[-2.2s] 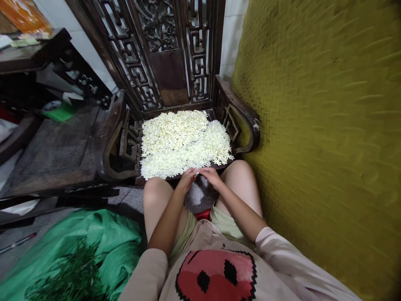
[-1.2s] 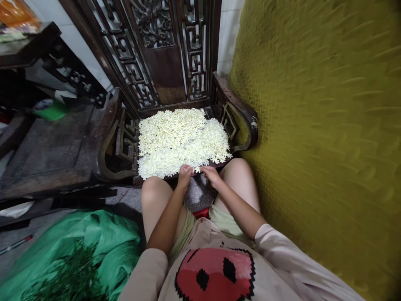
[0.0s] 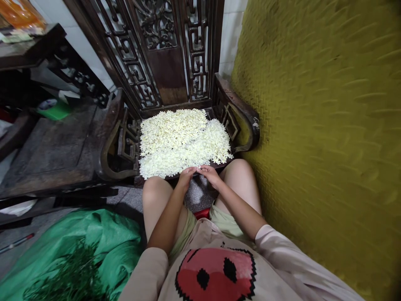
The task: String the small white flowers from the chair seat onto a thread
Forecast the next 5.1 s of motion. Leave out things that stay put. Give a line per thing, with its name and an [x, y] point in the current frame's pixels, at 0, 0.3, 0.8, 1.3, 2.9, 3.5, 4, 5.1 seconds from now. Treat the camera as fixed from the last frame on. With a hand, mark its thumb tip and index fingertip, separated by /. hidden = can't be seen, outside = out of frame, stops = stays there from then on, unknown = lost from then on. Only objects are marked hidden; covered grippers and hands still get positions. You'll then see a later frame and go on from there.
small white flower cluster on thread: [197, 169] [196, 170] [195, 169] [198, 168] [200, 168] [201, 170] [205, 172] [196, 169]
right hand: [197, 170]/[199, 170] [197, 170]/[199, 169] [197, 169]/[196, 170] [201, 166]/[201, 168] [199, 168]/[200, 171] [199, 169]/[200, 172] [205, 167]/[200, 169] [198, 168]/[198, 169]

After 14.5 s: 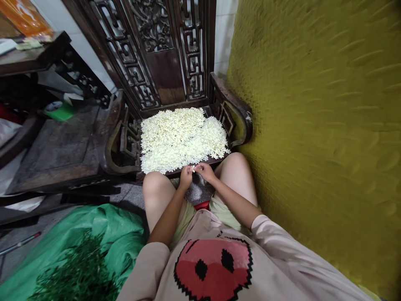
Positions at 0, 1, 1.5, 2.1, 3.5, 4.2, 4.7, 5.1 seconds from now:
small white flower cluster on thread: [194, 168] [192, 166] [193, 169] [194, 171] [196, 167] [196, 170] [195, 170] [199, 174]
left hand: [191, 169]/[192, 170] [191, 165]/[190, 166] [192, 168]/[191, 169] [194, 172]/[193, 175] [171, 156]/[169, 156] [195, 171]/[195, 172] [191, 169]/[190, 170] [191, 169]/[189, 166]

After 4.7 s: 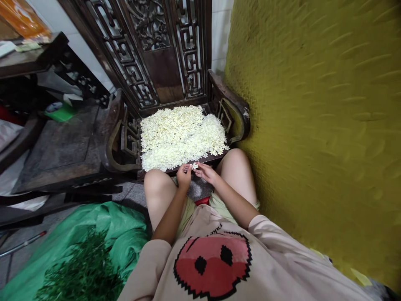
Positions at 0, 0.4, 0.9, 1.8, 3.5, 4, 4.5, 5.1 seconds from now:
left hand: [191, 165]/[190, 167] [191, 165]/[189, 163] [194, 168]/[192, 165] [194, 166]/[192, 164] [194, 170]/[193, 170] [199, 173]/[199, 171] [194, 170]/[195, 171] [196, 169]/[196, 169]
right hand: [197, 162]/[197, 163] [199, 166]/[199, 167] [193, 168]/[194, 168] [196, 166]/[196, 167] [209, 138]/[207, 141] [199, 160]/[193, 167] [198, 172]/[198, 170] [197, 169]/[197, 169]

